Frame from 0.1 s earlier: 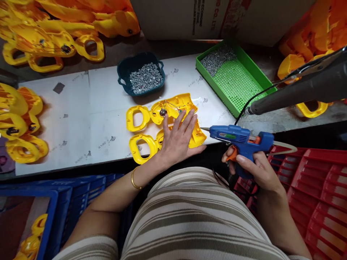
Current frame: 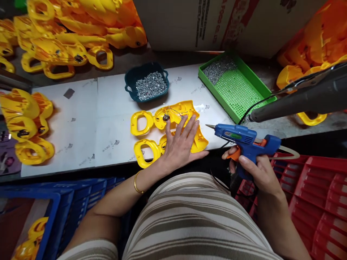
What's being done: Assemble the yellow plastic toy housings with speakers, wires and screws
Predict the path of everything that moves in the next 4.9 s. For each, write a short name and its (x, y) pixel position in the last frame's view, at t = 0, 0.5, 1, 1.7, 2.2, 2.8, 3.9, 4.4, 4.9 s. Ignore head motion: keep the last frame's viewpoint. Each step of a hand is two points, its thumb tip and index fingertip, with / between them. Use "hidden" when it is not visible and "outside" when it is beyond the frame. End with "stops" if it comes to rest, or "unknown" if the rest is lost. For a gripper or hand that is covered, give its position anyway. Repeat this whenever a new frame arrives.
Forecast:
blue hot glue gun: (247, 140) (228, 118) (226, 112) (223, 112) (222, 112) (222, 113) (291, 132) (299, 124) (284, 130)
yellow plastic toy housing: (165, 144) (174, 142) stops
yellow plastic toy housing: (168, 117) (167, 116) (166, 114) (164, 114) (164, 113) (164, 114) (162, 113) (166, 110) (168, 113)
left hand: (208, 152)/(200, 122) (197, 121)/(189, 98) (198, 118)/(187, 93) (197, 118)/(187, 94) (197, 116)/(187, 93) (197, 117)/(187, 93) (198, 113)/(189, 87) (197, 119)/(192, 83) (179, 150)/(166, 127)
right hand: (238, 156)/(230, 153) (222, 131)/(217, 136) (219, 123)/(214, 130) (215, 123)/(216, 136) (215, 123)/(215, 134) (215, 123)/(212, 131) (296, 135)/(276, 140) (297, 120)/(284, 126) (267, 145)/(264, 138)

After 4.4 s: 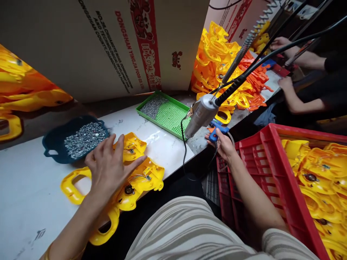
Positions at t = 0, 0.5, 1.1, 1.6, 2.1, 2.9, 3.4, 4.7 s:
yellow plastic toy housing: (132, 188) (131, 190) (132, 191) (131, 191) (123, 197) (126, 195) (126, 195) (131, 204)
left hand: (144, 157)/(127, 130) (139, 194)/(116, 177) (140, 196)/(120, 182) (137, 192)/(125, 179) (150, 174)/(153, 172) (153, 171)/(154, 173) (154, 170)/(155, 172) (152, 181)/(149, 170)
right hand: (214, 128)/(212, 133) (204, 153)/(201, 148) (124, 175)/(126, 175) (155, 166)/(154, 166) (155, 170)/(153, 170) (162, 172)/(159, 166) (160, 171)/(157, 166) (148, 181)/(150, 176)

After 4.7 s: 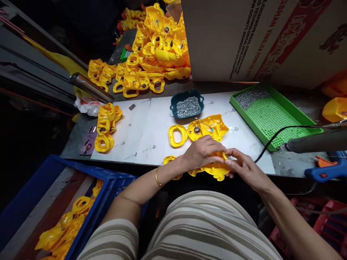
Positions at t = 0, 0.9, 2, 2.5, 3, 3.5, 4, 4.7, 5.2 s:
yellow plastic toy housing: (200, 166) (199, 156) stops
yellow plastic toy housing: (200, 130) (196, 131) (200, 129) (200, 130) (198, 131) (198, 131) (199, 127) (201, 125) (196, 149)
left hand: (227, 163)/(225, 153) (193, 138)/(191, 129) (216, 123)/(218, 123) (218, 124)/(218, 126) (221, 127)/(219, 129) (220, 128)/(218, 131) (218, 123)/(217, 126) (220, 122)/(222, 104) unknown
right hand: (224, 160)/(221, 157) (195, 118)/(196, 121) (224, 121)/(221, 121) (234, 120)/(228, 117) (227, 127)/(222, 123) (225, 129)/(221, 124) (220, 119)/(218, 124) (223, 116)/(214, 117) (211, 148)/(206, 140)

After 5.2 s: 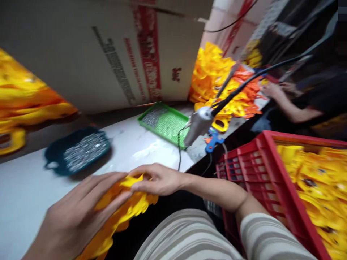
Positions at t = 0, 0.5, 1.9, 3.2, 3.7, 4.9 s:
yellow plastic toy housing: (120, 218) (120, 218) (110, 247) outside (104, 248) (113, 242)
yellow plastic toy housing: (111, 206) (124, 217) (109, 220) (101, 230) (108, 224) (111, 219)
right hand: (129, 191)/(125, 183) (143, 191)/(139, 189) (139, 179)/(133, 178) (124, 192)/(125, 189) (124, 194)/(124, 187) (140, 183)/(138, 179)

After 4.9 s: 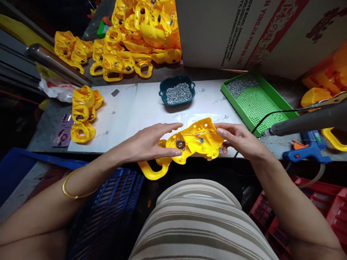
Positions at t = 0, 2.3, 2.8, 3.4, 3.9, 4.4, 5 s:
yellow plastic toy housing: (80, 113) (80, 113) (80, 113) (81, 119) (161, 135) (180, 128) (185, 126)
yellow plastic toy housing: (92, 111) (92, 111) (92, 111) (92, 111) (167, 123) (212, 127) (215, 125)
left hand: (180, 153)/(181, 126) (193, 165)/(193, 163) (117, 138)/(117, 133) (88, 121)/(75, 113) (168, 140)/(150, 120) (184, 141)/(170, 119) (191, 139)/(176, 120)

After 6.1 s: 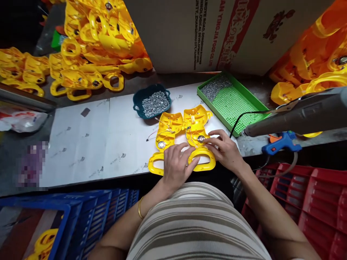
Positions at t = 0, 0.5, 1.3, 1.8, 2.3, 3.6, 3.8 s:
left hand: (197, 157)/(194, 148) (192, 131)/(193, 135) (196, 145)/(199, 141) (199, 144)/(201, 142) (199, 150)/(204, 147) (194, 141)/(196, 135) (195, 141)/(196, 135)
right hand: (209, 145)/(204, 143) (207, 141)/(205, 133) (209, 142)/(206, 141) (206, 145)/(208, 143) (208, 146)/(203, 142) (199, 141)/(201, 139) (199, 140)/(201, 138)

